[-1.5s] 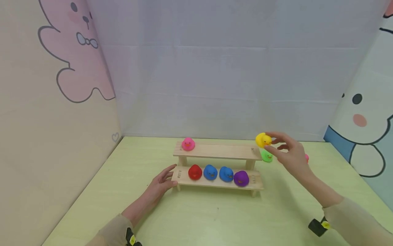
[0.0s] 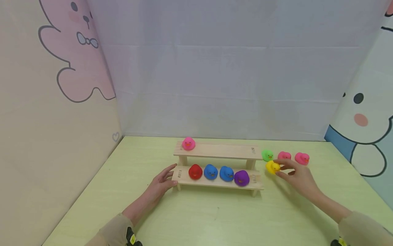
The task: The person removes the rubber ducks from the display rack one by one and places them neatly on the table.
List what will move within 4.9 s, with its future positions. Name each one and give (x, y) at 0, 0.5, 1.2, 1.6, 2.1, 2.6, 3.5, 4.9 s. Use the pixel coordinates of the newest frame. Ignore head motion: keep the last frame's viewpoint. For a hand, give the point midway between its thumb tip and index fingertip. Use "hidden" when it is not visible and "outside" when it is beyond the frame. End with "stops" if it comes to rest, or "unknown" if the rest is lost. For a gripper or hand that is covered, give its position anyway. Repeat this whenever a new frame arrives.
right hand: (274, 167) (273, 172) (272, 173) (273, 173) (270, 158) (255, 131) (206, 124) (185, 142)

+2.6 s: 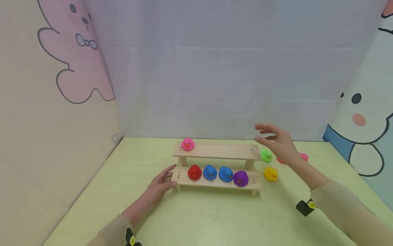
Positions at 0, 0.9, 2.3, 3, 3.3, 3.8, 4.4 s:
pink rubber duck: (187, 145) (187, 145) (187, 145) (187, 144) (187, 144) (197, 137) (217, 132)
right hand: (254, 132) (205, 125) (184, 142) (185, 142) (186, 142) (195, 135) (217, 131)

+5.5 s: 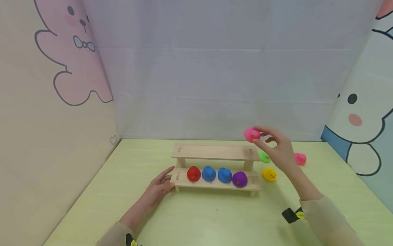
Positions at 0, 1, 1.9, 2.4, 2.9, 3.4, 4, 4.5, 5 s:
pink rubber duck: (252, 135) (279, 155) (285, 170) (288, 175) stops
right hand: (253, 135) (279, 154) (287, 170) (289, 175) (289, 176) (290, 176) (290, 176) (288, 167) (276, 163)

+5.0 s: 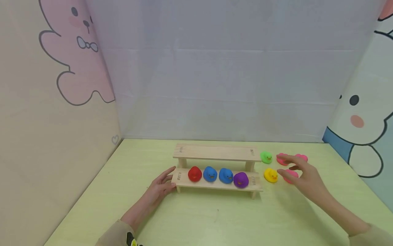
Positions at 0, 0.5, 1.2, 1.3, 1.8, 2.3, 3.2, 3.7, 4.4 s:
purple rubber duck: (241, 180) (241, 180) (241, 180) (241, 180) (240, 180) (241, 180) (242, 180) (248, 176) (270, 168)
right hand: (277, 164) (260, 168) (245, 176) (244, 177) (239, 179) (237, 180) (241, 180) (248, 177) (272, 171)

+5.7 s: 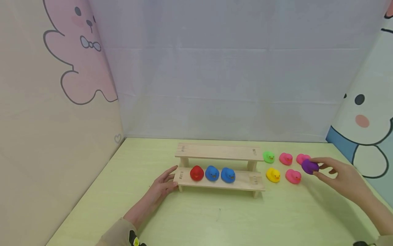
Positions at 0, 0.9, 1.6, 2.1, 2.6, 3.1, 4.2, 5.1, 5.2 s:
purple rubber duck: (310, 166) (313, 175) stops
right hand: (311, 168) (314, 176) (315, 179) (314, 179) (314, 179) (314, 179) (312, 166) (280, 150) (275, 150)

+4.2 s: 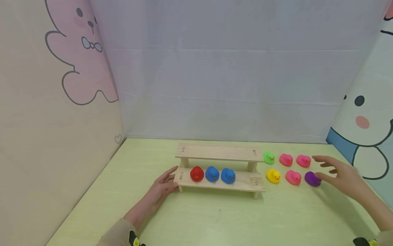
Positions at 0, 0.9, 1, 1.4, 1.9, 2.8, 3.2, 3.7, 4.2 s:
right hand: (312, 167) (281, 150) (275, 151) (255, 154) (238, 166) (228, 177) stops

